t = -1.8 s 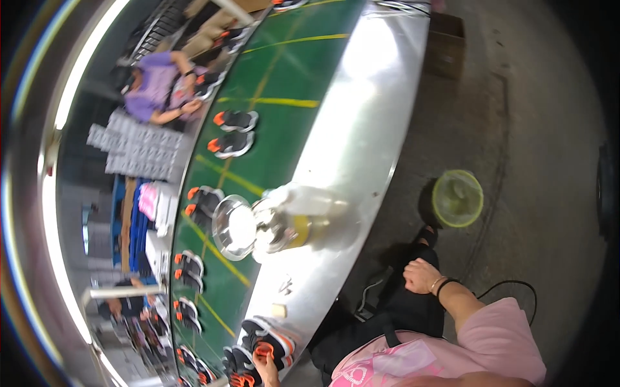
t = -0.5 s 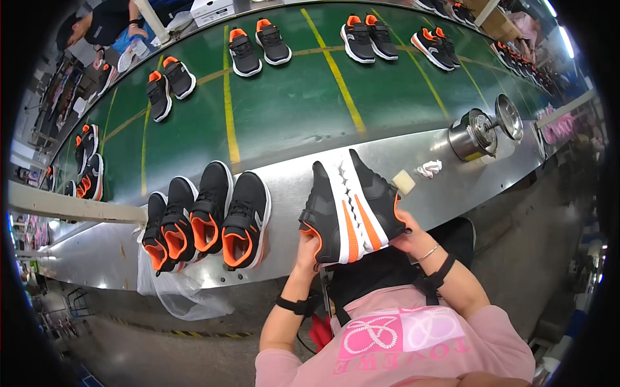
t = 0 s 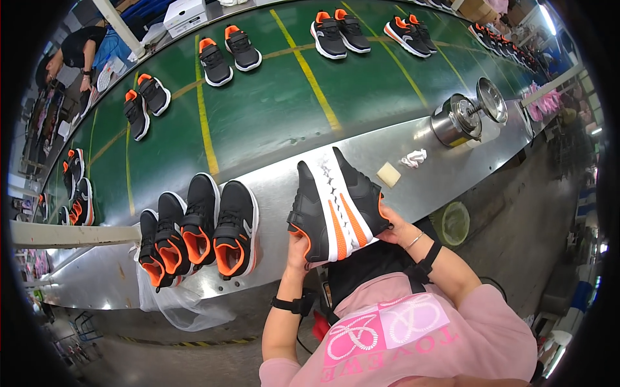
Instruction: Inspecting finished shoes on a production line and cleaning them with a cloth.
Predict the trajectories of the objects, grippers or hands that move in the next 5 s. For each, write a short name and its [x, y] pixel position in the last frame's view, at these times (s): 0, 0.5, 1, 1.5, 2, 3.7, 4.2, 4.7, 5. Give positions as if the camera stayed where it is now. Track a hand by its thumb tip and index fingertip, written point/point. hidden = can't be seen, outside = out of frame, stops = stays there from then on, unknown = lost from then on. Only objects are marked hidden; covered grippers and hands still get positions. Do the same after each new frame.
black and orange sneaker, left foot: [312, 210] [302, 217] [321, 223] [321, 221] [321, 201] [318, 212] stops
black and orange sneaker, right foot: [359, 196] [352, 194] [376, 189] [377, 187] [359, 191] stops
left hand: [311, 235]/[314, 216] [298, 237]/[303, 222] [314, 243]/[295, 214] [323, 247]/[302, 222] [335, 229]/[311, 201] [290, 220]/[291, 216] [285, 222]/[288, 218] [288, 220]/[290, 217] [298, 219]/[292, 212]
right hand: [371, 204]/[358, 204] [367, 207]/[351, 208] [400, 201]/[388, 174] [405, 206]/[400, 183] [375, 210]/[369, 197] unknown

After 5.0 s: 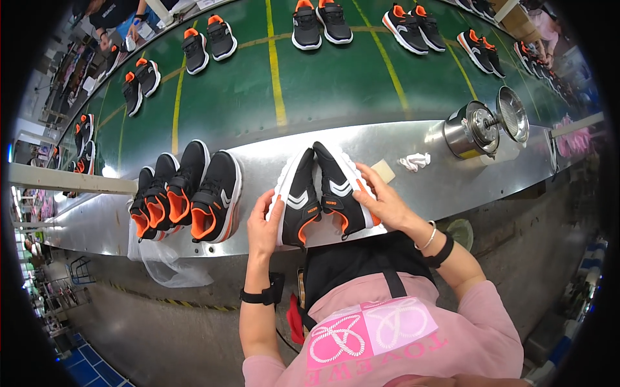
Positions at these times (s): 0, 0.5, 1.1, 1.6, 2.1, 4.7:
black and orange sneaker, left foot: [296, 197] [303, 203] [305, 205] [289, 186] [279, 173] [140, 132]
black and orange sneaker, right foot: [344, 190] [358, 190] [359, 192] [332, 178] [319, 176] [156, 120]
left hand: [277, 201]/[275, 193] [274, 213]/[282, 197] [275, 216]/[282, 197] [272, 198]/[279, 190] [313, 231]/[303, 203] [260, 88]/[262, 74]
right hand: [357, 192]/[358, 166] [381, 197]/[368, 170] [384, 201]/[369, 171] [353, 187]/[342, 181] [340, 214]/[338, 197] [370, 203]/[365, 202]

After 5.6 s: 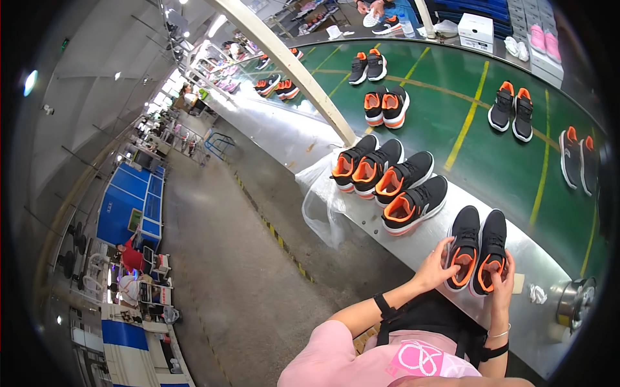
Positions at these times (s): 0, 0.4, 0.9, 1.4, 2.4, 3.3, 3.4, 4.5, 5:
black and orange sneaker, left foot: [463, 247] [459, 254] [455, 252] [452, 251] [449, 241] stops
black and orange sneaker, right foot: [490, 252] [500, 266] [495, 267] [494, 268] [492, 273] [489, 265] [490, 264] stops
small white cloth: [538, 294] [538, 294] [538, 294] [538, 294] [535, 289] [499, 256] [499, 256] [489, 271] [495, 256]
left hand: [455, 269]/[450, 237] [446, 268]/[456, 260] [442, 264]/[454, 256] [438, 265]/[451, 256] [427, 251]/[439, 229] [480, 314]/[490, 306] stops
right hand: [495, 268]/[506, 250] [505, 286]/[494, 272] [495, 283]/[490, 270] [494, 285]/[488, 270] [532, 294]/[541, 282] [494, 266]/[496, 257] [494, 267]/[496, 258] [492, 273]/[492, 265] [495, 264]/[496, 258]

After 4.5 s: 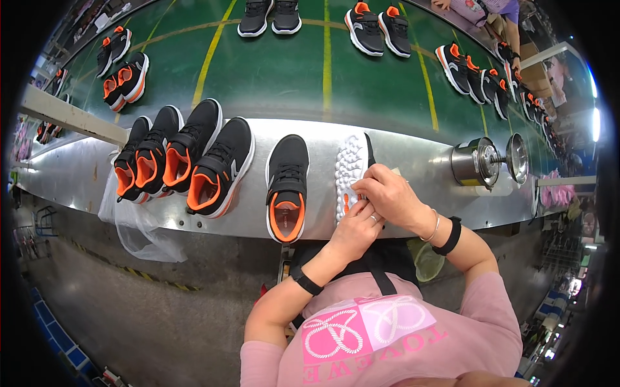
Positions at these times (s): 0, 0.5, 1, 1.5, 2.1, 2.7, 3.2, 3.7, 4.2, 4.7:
black and orange sneaker, right foot: [355, 176] [352, 172] [354, 176] [338, 176] [338, 171] stops
small white cloth: [358, 190] [355, 170] [389, 165] [402, 165] stops
left hand: [378, 227]/[384, 214] [377, 225]/[383, 214] [377, 224]/[383, 214] [352, 227]/[352, 214] unknown
right hand: [364, 190]/[359, 183] [361, 179]/[360, 174] [402, 172]/[400, 166] [388, 180]/[386, 168] [362, 193]/[360, 185] [359, 195]/[356, 185] [359, 194]/[354, 187] [363, 193]/[359, 187] [354, 202]/[350, 193] [362, 193]/[357, 186]

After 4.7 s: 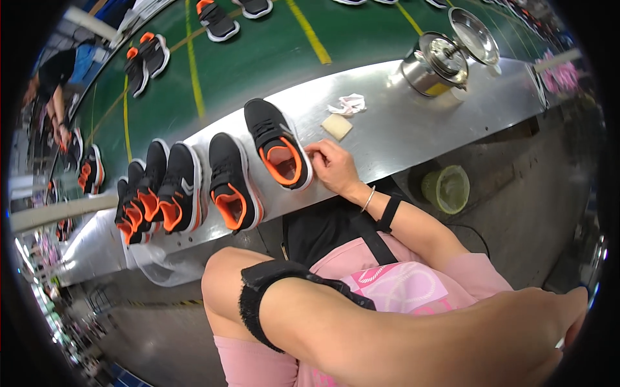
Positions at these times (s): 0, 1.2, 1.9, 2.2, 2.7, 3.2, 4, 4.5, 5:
black and orange sneaker, left foot: [234, 182] [234, 182] [223, 187] [230, 180] [232, 192] [236, 189] [224, 191] [224, 185] [218, 200]
black and orange sneaker, right foot: [277, 143] [277, 143] [281, 146] [263, 149] [262, 166] [266, 164] [270, 163] stops
small white cloth: [347, 104] [347, 104] [347, 104] [347, 104] [347, 104] [347, 104] [347, 104] [342, 112] [332, 113]
left hand: [500, 264]/[514, 177] [372, 191]/[379, 152] [225, 209]/[206, 187] [244, 212]/[228, 191] [207, 211]/[208, 205] [206, 208]/[216, 203] [208, 219]/[209, 207] [239, 236]/[247, 224] [224, 232]/[202, 209]
right hand: [308, 156]/[301, 152] [315, 154]/[307, 150] [303, 150]/[292, 124] [294, 161]/[272, 145] [286, 176]/[267, 163] [284, 157]/[274, 136] [296, 147]/[287, 136] [355, 111]/[349, 99] [342, 116]/[338, 107]

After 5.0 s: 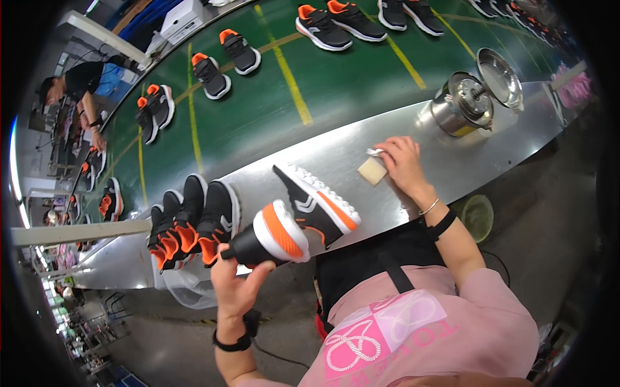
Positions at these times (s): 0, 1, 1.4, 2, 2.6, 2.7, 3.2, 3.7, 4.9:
black and orange sneaker, left foot: [269, 235] [291, 245] [293, 243] [291, 245] [289, 238] [291, 236] [299, 247] [301, 243] hidden
small white cloth: [375, 152] [392, 170] [416, 175] [506, 104] [470, 87] [472, 88] [520, 97] [515, 101] [533, 155]
translucent plastic bottle: hidden hidden hidden hidden [518, 118] [518, 118] [518, 118] [513, 117] [541, 128]
left hand: [272, 263]/[253, 241] [266, 228]/[269, 226] [263, 226]/[267, 227] [254, 223]/[260, 229] [260, 222]/[258, 228] [261, 222]/[259, 228] [266, 220]/[263, 229] [268, 220]/[266, 232] [270, 207]/[259, 209]
right hand: [384, 157]/[381, 148] [399, 165]/[394, 158] [416, 173]/[410, 160] [512, 110]/[512, 100] [475, 90]/[473, 87] [476, 92]/[474, 90] [523, 99]/[523, 94] [518, 108]/[518, 103] [548, 149]/[541, 147]

